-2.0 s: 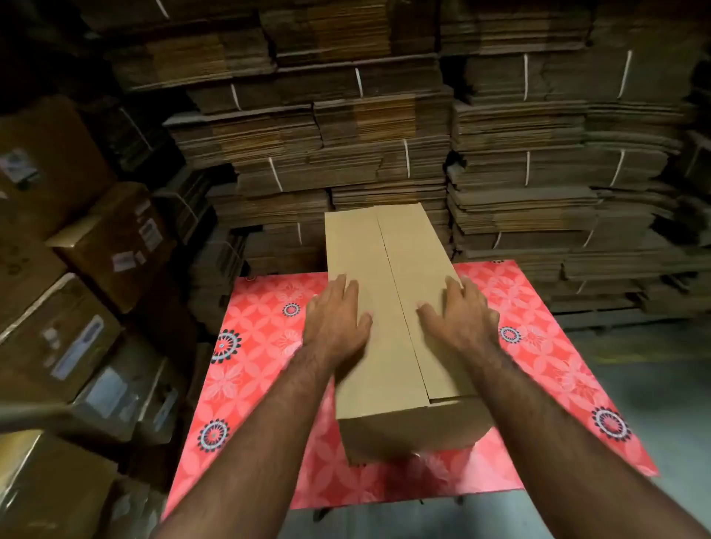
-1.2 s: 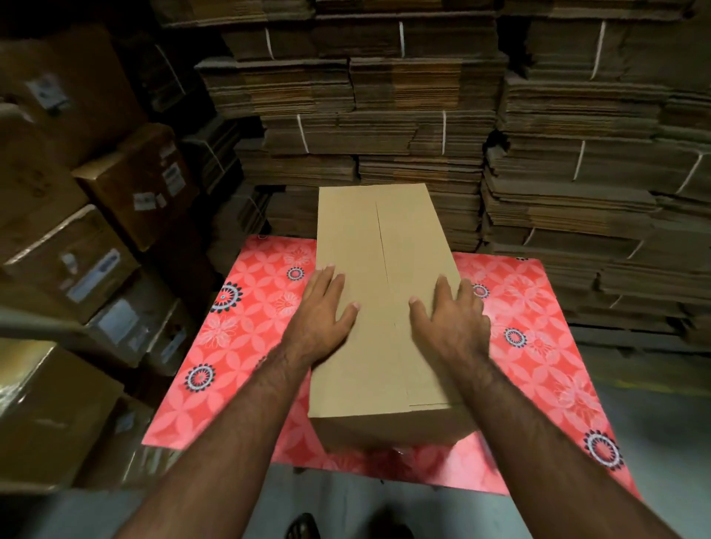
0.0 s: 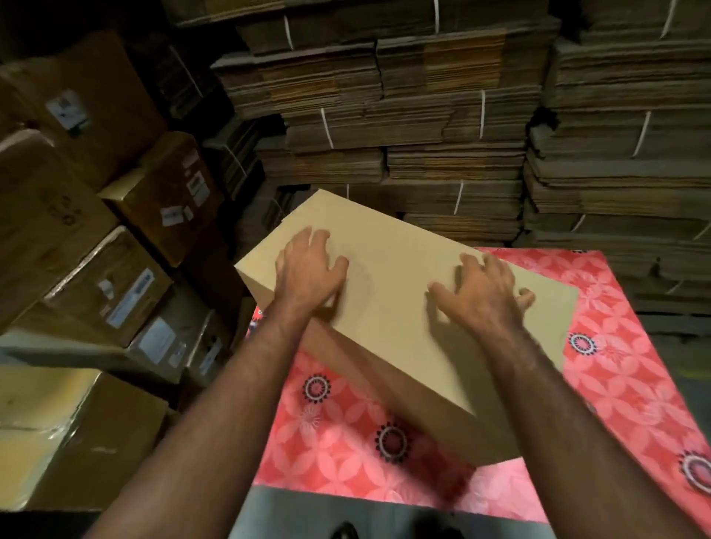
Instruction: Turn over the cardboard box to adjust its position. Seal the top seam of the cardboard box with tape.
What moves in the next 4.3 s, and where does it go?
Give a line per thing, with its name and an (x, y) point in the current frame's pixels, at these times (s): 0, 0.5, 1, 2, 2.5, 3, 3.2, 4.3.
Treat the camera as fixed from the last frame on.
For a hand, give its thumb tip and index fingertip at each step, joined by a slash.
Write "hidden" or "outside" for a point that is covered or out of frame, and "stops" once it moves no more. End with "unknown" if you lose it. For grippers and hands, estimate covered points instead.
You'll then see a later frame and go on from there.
brown cardboard box: (402, 322) (389, 312) (403, 327) (425, 323) (433, 321) (429, 333) stops
blue tape dispenser: (586, 460) (586, 460) (586, 460) (586, 460) (592, 438) outside outside (349, 277)
left hand: (343, 254)/(324, 234) (313, 266)/(290, 247) (334, 290)/(337, 265) (342, 288)/(306, 267) (470, 330)/(438, 289) (474, 333)/(439, 292) (479, 305)/(445, 285) (325, 241)/(339, 249)
right hand: (434, 282)/(466, 256) (469, 290)/(509, 267) (354, 302)/(372, 273) (574, 283)/(588, 268) (563, 449)/(596, 428) (710, 375)/outside outside (344, 298)/(365, 257)

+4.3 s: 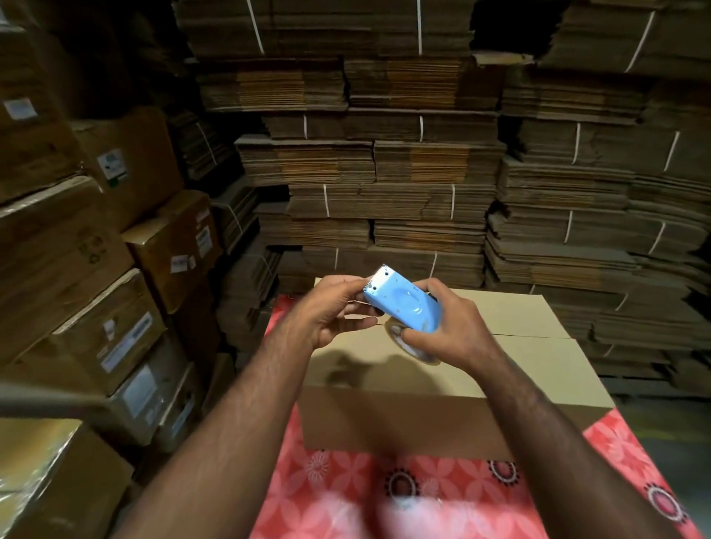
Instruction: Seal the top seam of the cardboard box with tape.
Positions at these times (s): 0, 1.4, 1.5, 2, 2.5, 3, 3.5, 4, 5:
blue tape dispenser: (404, 309) (418, 290) (422, 286) (438, 299) (412, 297) (387, 292) (372, 310) (367, 316) (367, 317)
left hand: (378, 283)/(383, 291) (373, 272)/(374, 282) (376, 267)/(378, 279) (371, 280)/(371, 292) (319, 282)/(318, 296) (304, 283)/(299, 293) (298, 305)/(293, 315) (303, 323)/(303, 332) (328, 331)/(327, 302)
right hand: (396, 327)/(411, 296) (408, 303)/(417, 264) (412, 301)/(419, 261) (436, 311)/(427, 273) (407, 306)/(398, 272) (382, 302)/(375, 270) (368, 320)/(362, 290) (362, 323)/(358, 295) (362, 323)/(361, 301)

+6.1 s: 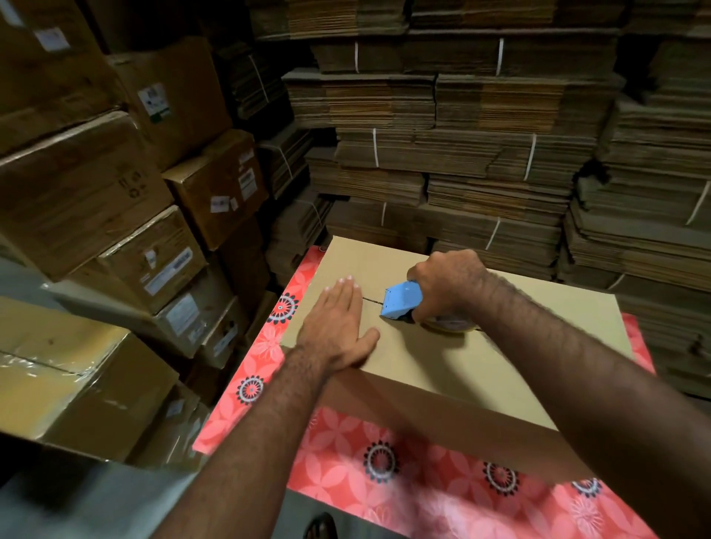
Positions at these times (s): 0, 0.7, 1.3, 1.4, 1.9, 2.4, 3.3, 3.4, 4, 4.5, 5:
blue tape dispenser: (413, 303) (408, 293) (453, 295) (448, 303) (445, 309) (446, 310) (457, 310) (477, 315) (504, 339) (517, 338) (517, 341)
left hand: (375, 325)/(357, 281) (372, 330)/(355, 277) (371, 328)/(342, 273) (372, 329)/(343, 273) (395, 333)/(370, 279) (424, 354)/(409, 298) (426, 353)/(404, 294) (427, 355)/(406, 294) (448, 363)/(417, 300) (502, 382)/(444, 307) (502, 386)/(464, 320)
right hand: (410, 310)/(414, 281) (405, 301)/(406, 272) (445, 308)/(441, 272) (443, 315)/(441, 283) (440, 316)/(442, 289) (439, 314)/(445, 289) (452, 318)/(449, 285) (471, 325)/(463, 288) (502, 347)/(499, 317) (515, 345)/(513, 313) (515, 347)/(518, 319)

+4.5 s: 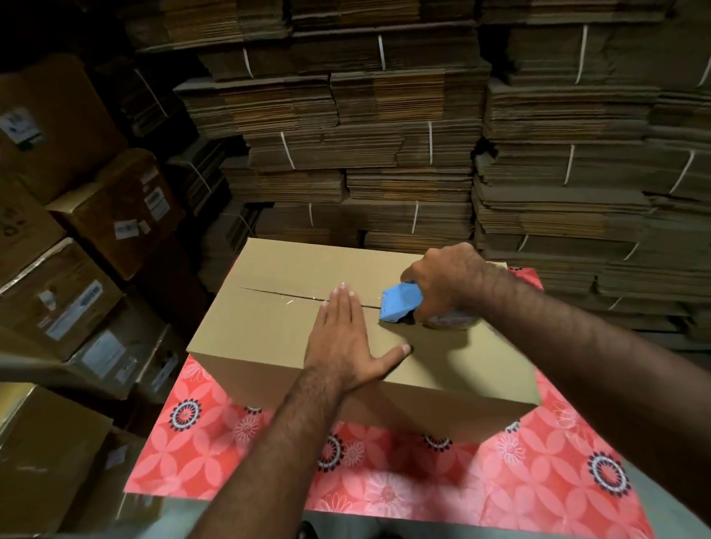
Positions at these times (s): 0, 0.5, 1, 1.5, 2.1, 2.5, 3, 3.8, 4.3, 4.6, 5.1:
blue tape dispenser: (413, 304) (414, 307) (422, 298) (455, 298) (437, 299) (441, 299) (440, 299) (493, 298) (520, 308) stops
left hand: (405, 346)/(351, 290) (406, 350)/(372, 299) (402, 388)/(374, 296) (376, 378)/(355, 289) (429, 363)/(401, 297) (424, 342)/(368, 286) (356, 321)/(305, 285) (430, 383)/(399, 290) (484, 376)/(436, 294) (508, 375)/(457, 294) (485, 340)/(417, 281)
right hand: (411, 311)/(408, 283) (412, 313)/(414, 287) (416, 306)/(406, 269) (450, 311)/(442, 273) (436, 306)/(438, 281) (437, 308)/(437, 280) (438, 308)/(439, 281) (484, 305)/(454, 264) (509, 318)/(479, 273) (511, 319)/(485, 272) (513, 317)/(487, 271)

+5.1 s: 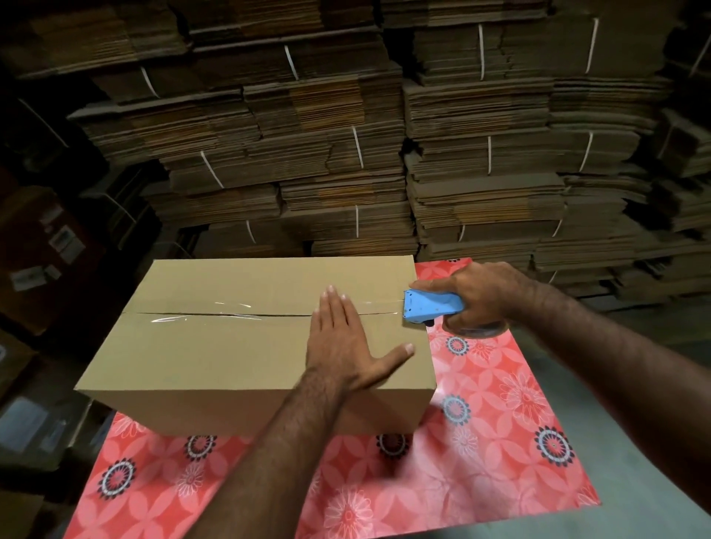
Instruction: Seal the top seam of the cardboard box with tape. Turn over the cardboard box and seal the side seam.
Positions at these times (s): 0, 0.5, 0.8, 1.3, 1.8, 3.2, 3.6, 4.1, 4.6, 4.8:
blue tape dispenser: (442, 308) (446, 308) (478, 315) (470, 326) (453, 353) (450, 403) stops
left hand: (411, 344)/(343, 292) (424, 398)/(393, 303) (417, 398)/(388, 305) (444, 345)/(424, 305) (444, 352)/(421, 317) (259, 320)/(250, 288) (128, 335)/(121, 317) (115, 328)/(131, 312) (113, 315)/(141, 308) (112, 305)/(105, 281)
right hand: (438, 315)/(408, 273) (442, 315)/(414, 275) (476, 326)/(448, 284) (461, 336)/(438, 293) (440, 368)/(461, 340) (329, 310)/(352, 279) (165, 364)/(179, 327) (167, 370)/(179, 333) (165, 368)/(178, 330) (184, 340)/(202, 305)

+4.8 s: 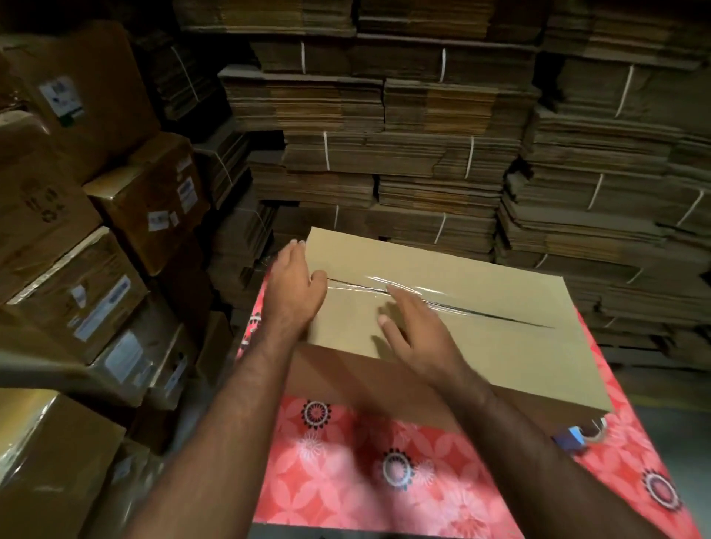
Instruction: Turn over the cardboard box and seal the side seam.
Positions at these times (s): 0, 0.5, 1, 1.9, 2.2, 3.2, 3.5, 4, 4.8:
brown cardboard box: (439, 331) (426, 331) (463, 324) (451, 350) (463, 370) (456, 377) stops
blue tape dispenser: (581, 437) (581, 437) (581, 437) (581, 437) (581, 437) (693, 357) outside (586, 429) (562, 415)
left hand: (315, 270)/(301, 244) (444, 366)/(388, 344) (442, 331)/(418, 315) (402, 353)/(386, 321) (422, 403)/(404, 358) (470, 362)/(435, 354) (646, 306)/(658, 355) (550, 376)/(551, 388) (516, 373)/(509, 372)
right hand: (384, 317)/(389, 287) (453, 276)/(471, 256) (518, 310)/(523, 281) (522, 380)/(544, 343) (557, 413)/(552, 388) (693, 375)/(703, 334) (696, 458)/outside (583, 490)/(602, 399) (567, 460)/(585, 382)

